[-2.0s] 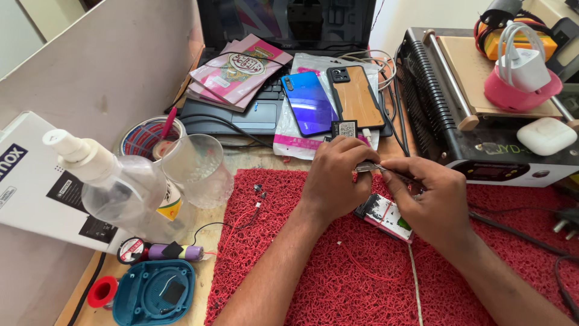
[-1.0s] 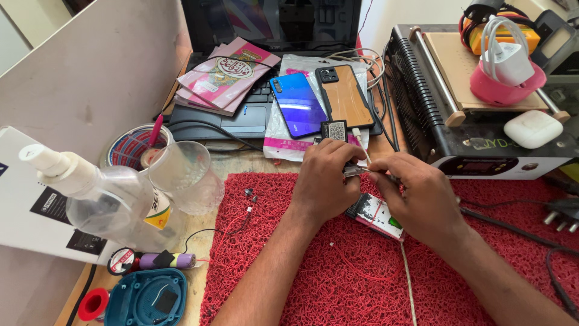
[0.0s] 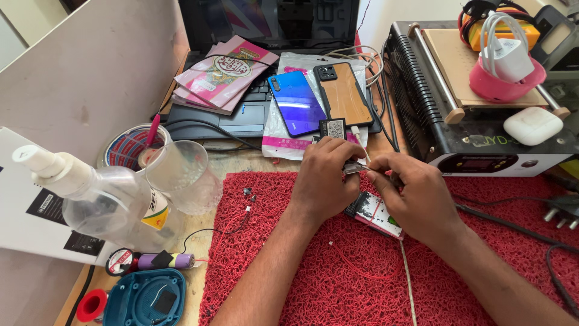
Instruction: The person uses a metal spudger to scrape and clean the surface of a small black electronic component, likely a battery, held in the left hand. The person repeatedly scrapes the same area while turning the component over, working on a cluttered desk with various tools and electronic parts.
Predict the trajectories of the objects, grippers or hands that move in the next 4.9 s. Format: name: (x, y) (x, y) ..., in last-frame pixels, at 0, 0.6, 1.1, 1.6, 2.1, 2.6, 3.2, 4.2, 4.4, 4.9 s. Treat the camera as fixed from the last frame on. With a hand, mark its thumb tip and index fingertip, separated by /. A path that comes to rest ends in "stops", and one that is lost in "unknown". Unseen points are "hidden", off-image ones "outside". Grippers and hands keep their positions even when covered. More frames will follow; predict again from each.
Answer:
small black phone battery: (351, 168) (353, 166) (350, 164) (335, 153) (328, 148) (333, 155) (343, 160) (338, 146) (340, 142) (341, 163)
thin metal spudger: (382, 175) (367, 165) (378, 175) (391, 183) (392, 180) (390, 186) (386, 178) (394, 177) (401, 177) (385, 173)
left hand: (353, 172)/(359, 157) (352, 171)/(360, 155) (351, 168)/(360, 152) (349, 161)/(357, 140) (344, 151)/(350, 135) (332, 137)/(345, 132) (356, 167)/(364, 153) (311, 121)/(348, 121) (311, 124)/(338, 110) (332, 130)/(349, 124)
right hand: (370, 174)/(372, 166) (373, 168)/(371, 162) (378, 177)/(375, 168) (374, 176)/(373, 167) (373, 179)/(369, 170) (369, 184)/(369, 178) (375, 187)/(376, 186) (375, 173)/(379, 160) (379, 166)/(382, 159) (376, 173)/(373, 162)

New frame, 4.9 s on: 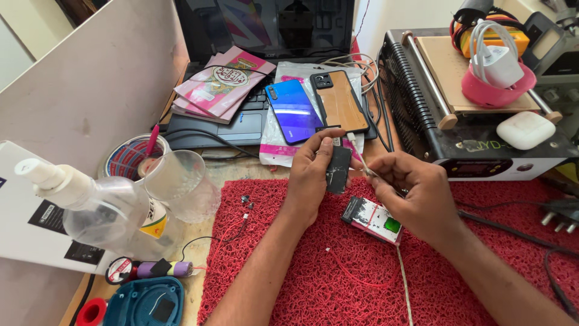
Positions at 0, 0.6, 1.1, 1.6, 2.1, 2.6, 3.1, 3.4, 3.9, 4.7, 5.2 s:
small black phone battery: (337, 169) (335, 154) (344, 160) stops
left hand: (328, 138)/(344, 132) (343, 156)/(332, 126) (346, 153)/(350, 134) (346, 152)/(347, 136) (344, 151)/(343, 134) (344, 150)/(343, 133) (345, 151)/(345, 134) (345, 151)/(344, 133) (344, 151)/(346, 134) (345, 157)/(344, 131) (350, 163)/(328, 123)
right hand: (372, 179)/(369, 168) (377, 172)/(377, 162) (376, 174)/(372, 162) (375, 179)/(370, 161) (368, 183)/(375, 175) (367, 183)/(370, 171) (366, 182)/(370, 170) (365, 181)/(369, 169) (366, 182)/(368, 168) (371, 178)/(375, 175) (380, 172)/(380, 162)

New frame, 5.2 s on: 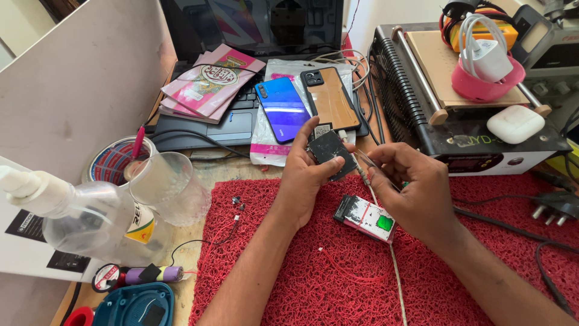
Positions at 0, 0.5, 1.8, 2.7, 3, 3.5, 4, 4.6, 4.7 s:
small black phone battery: (332, 155) (335, 162) (355, 162) (361, 170) (340, 154) (330, 151) stops
thin metal spudger: (375, 168) (383, 181) (398, 173) (401, 166) (383, 162) (377, 177) (377, 175) (371, 178) (371, 179)
left hand: (341, 160)/(318, 120) (333, 153)/(337, 134) (337, 140)/(365, 170) (358, 163)/(364, 183) (342, 148)/(348, 154) (329, 142)/(333, 135) (333, 145)/(330, 127) stops
right hand: (371, 169)/(371, 159) (357, 186)/(358, 166) (370, 166)/(374, 155) (375, 160)/(379, 150) (378, 167)/(374, 158) (365, 175)/(358, 164) (364, 176)/(359, 161) (362, 183)/(356, 167) (363, 183)/(355, 166)

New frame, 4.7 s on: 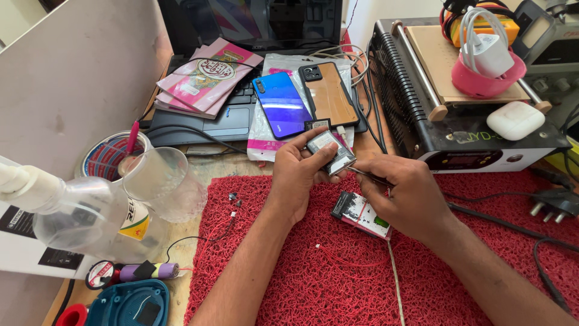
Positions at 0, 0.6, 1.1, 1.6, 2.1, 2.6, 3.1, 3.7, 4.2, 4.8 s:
left hand: (332, 145)/(329, 127) (332, 145)/(342, 157) (331, 144)/(344, 164) (332, 144)/(337, 142) (333, 143)/(330, 126) stops
right hand: (362, 180)/(355, 164) (357, 175)/(354, 159) (359, 173)/(359, 158) (357, 174)/(352, 162) (361, 173)/(358, 162) (363, 168)/(362, 163) (362, 166)/(370, 159) (364, 164)/(362, 159) (363, 171)/(365, 166) (367, 163)/(361, 157)

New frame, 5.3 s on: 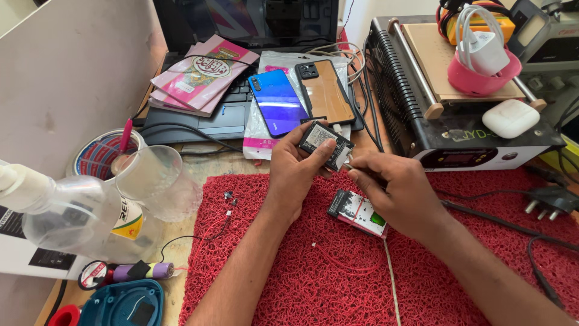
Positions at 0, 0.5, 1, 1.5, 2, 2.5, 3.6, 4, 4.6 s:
right hand: (351, 174)/(350, 161) (357, 166)/(360, 162) (356, 167)/(354, 155) (357, 168)/(353, 155) (359, 168)/(356, 160) (361, 166)/(356, 161) (361, 166)/(356, 161) (358, 171)/(354, 165) (363, 164)/(362, 156)

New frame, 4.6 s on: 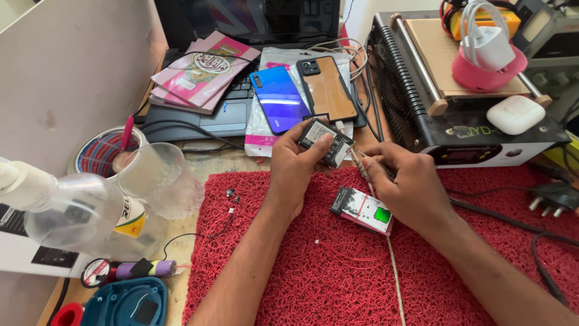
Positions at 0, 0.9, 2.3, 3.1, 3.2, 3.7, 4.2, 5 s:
small black phone battery: (327, 143) (317, 152) (314, 184) (331, 162) (335, 162) (349, 156) (350, 149) (355, 153)
thin metal spudger: (377, 165) (378, 170) (392, 150) (380, 174) (380, 174) (398, 164) (398, 165) (396, 170)
rubber-banded white and pink battery bundle: (363, 211) (363, 211) (386, 177) (351, 221) stops
left hand: (328, 136)/(329, 123) (322, 136)/(323, 123) (312, 168)/(326, 135) (333, 161)/(333, 125) (337, 164)/(335, 124) (347, 160)/(343, 145) (343, 153)/(342, 134) (341, 147)/(349, 137)
right hand: (365, 160)/(364, 152) (359, 166)/(357, 149) (386, 158)/(366, 153) (353, 175)/(356, 151) (354, 177)/(355, 152) (369, 158)/(368, 150) (367, 162)/(367, 150) (365, 165)/(365, 149)

